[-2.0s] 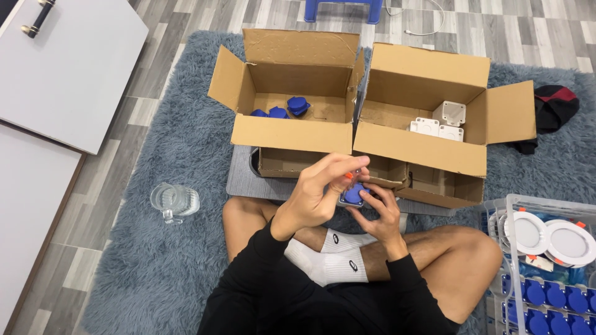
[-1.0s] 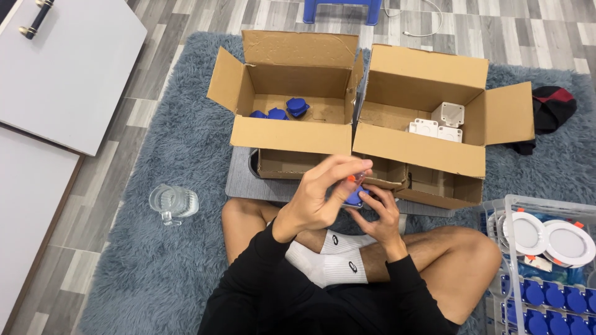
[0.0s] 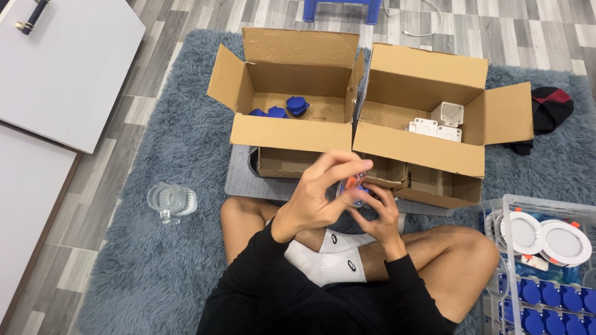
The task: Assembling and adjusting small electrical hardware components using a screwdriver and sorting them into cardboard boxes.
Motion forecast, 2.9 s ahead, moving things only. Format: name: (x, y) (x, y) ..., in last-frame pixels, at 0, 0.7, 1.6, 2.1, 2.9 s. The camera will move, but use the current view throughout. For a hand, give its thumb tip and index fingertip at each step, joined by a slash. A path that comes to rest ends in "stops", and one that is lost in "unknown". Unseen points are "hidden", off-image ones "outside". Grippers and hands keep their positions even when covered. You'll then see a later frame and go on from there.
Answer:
orange-handled screwdriver: (355, 181) (362, 177) (269, 169) (248, 166) (245, 155)
left hand: (365, 191)/(370, 162) (360, 177)/(378, 164) (285, 177)/(232, 156) (259, 174)/(216, 169) (258, 172)/(218, 156)
right hand: (349, 205)/(359, 193) (348, 205)/(359, 191) (349, 209)/(359, 196) (348, 219)/(359, 207) (354, 237)/(364, 222)

